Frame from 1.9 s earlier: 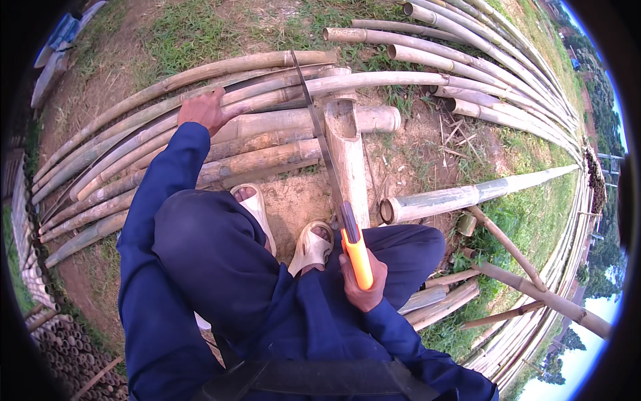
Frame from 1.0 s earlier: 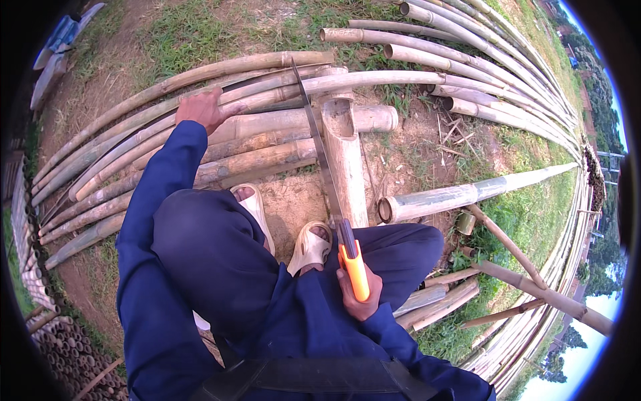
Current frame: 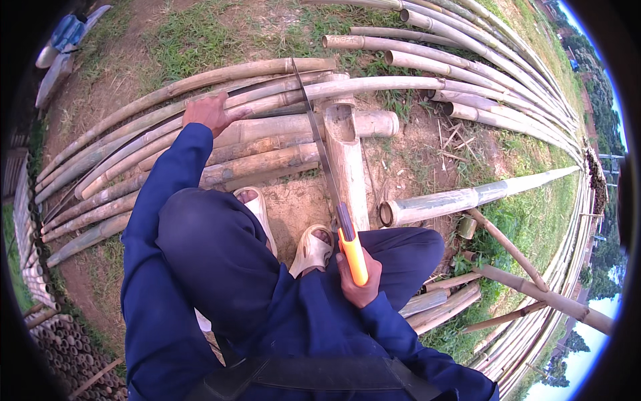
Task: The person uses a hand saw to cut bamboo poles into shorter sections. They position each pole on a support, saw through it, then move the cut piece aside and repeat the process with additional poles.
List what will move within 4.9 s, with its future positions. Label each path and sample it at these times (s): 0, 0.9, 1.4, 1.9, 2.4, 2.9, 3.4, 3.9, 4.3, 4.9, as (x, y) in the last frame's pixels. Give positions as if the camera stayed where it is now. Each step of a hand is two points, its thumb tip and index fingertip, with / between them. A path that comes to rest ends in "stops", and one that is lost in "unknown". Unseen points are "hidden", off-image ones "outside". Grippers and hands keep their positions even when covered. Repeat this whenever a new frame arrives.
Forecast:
hand saw with orange handle: (338, 197) (337, 190) (337, 197) (338, 199) (338, 193) (329, 182) (325, 164) (328, 173) (320, 140) (320, 141)
long bamboo pole: (400, 83) (399, 82) (398, 83) (399, 84) (399, 83) (399, 84) (403, 86) (405, 89) (408, 83) (429, 79)
short greyish bamboo piece: (175, 125) (179, 124) (182, 124) (185, 122) (184, 127) (185, 126) (182, 124) (179, 126) (174, 133) (189, 131)
left hand: (248, 111)/(220, 99) (248, 110)/(220, 97) (247, 113)/(220, 101) (248, 113)/(220, 101) (247, 111)/(221, 101) (248, 115)/(222, 104) (250, 117)/(225, 104) (252, 119)/(227, 110) (251, 117)/(227, 106) (253, 123)/(227, 113)
right hand: (339, 244)/(340, 230) (337, 238)/(340, 226) (337, 247)/(340, 234) (336, 245)/(339, 232) (338, 243)/(340, 232) (331, 235)/(332, 227) (328, 216)/(330, 208) (326, 219)/(330, 209) (327, 196)/(331, 194) (327, 189)/(331, 189)

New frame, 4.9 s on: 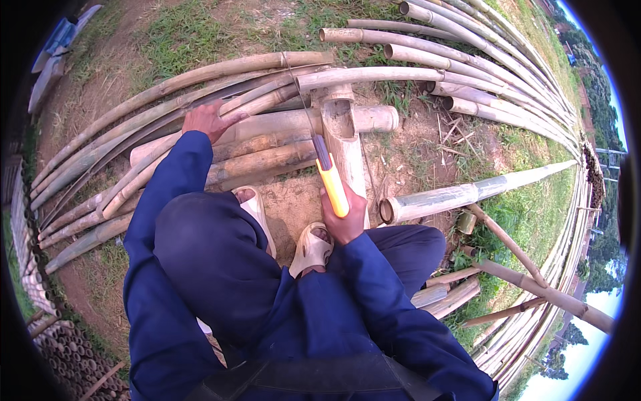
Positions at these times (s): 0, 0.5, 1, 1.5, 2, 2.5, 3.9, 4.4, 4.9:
hand saw with orange handle: (317, 138) (345, 143) (425, 177) (407, 189) (384, 179) (373, 184) (392, 173) (399, 176) (396, 179)
long bamboo pole: (426, 74) (426, 74) (426, 74) (426, 74) (426, 74) (426, 74) (426, 74) (428, 73) (463, 102)
short greyish bamboo piece: (178, 138) (169, 160) (154, 212) (259, 207) stops
short yellowish bamboo piece: (216, 124) (176, 173) (164, 156) (164, 156) (171, 138) (156, 196) hidden hidden hidden
left hand: (246, 120)/(219, 112) (228, 138)/(207, 131) (212, 172)/(195, 164) (233, 204)/(223, 191) (203, 128)/(190, 115) (174, 187)/(174, 166) (232, 67)/(227, 54) (300, 90)/(302, 68) (279, 133)/(276, 111)
right hand: (325, 188)/(329, 187) (349, 202)/(353, 195) (400, 212)/(408, 204) (396, 199)/(395, 198) (363, 204)/(375, 197) (356, 206)/(366, 194) (337, 208)/(356, 195) (330, 208)/(348, 198) (337, 203)/(353, 195)

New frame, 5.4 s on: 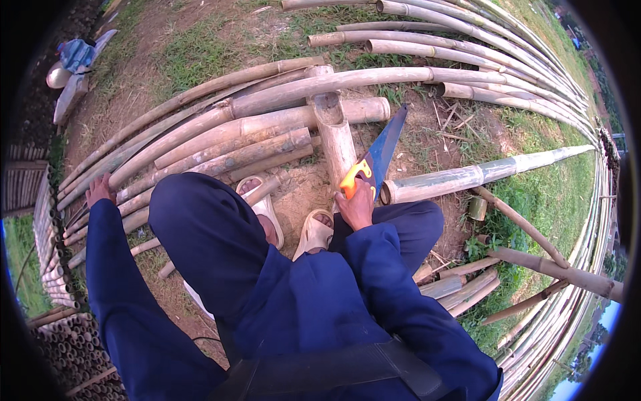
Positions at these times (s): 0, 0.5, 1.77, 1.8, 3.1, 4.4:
hand saw with orange handle: (376, 160) (345, 177) (345, 177) (345, 177) (345, 177) (389, 150)
long bamboo pole: (366, 77) (308, 109) (349, 106) (347, 107) (367, 92) (359, 67)
short greyish bamboo piece: (258, 191) (178, 262) (204, 161) (202, 161) (238, 145) (171, 133)
left hand: (111, 197)/(107, 173) (195, 232)/(189, 226) (232, 154)/(227, 143) (230, 155)/(224, 144) (291, 137)/(276, 119) (239, 116)/(226, 102)
right hand: (338, 194)/(354, 181) (298, 189)/(297, 170) (330, 122)/(328, 106) (324, 123)/(323, 106) (315, 119)/(311, 100) (388, 194)/(398, 190)

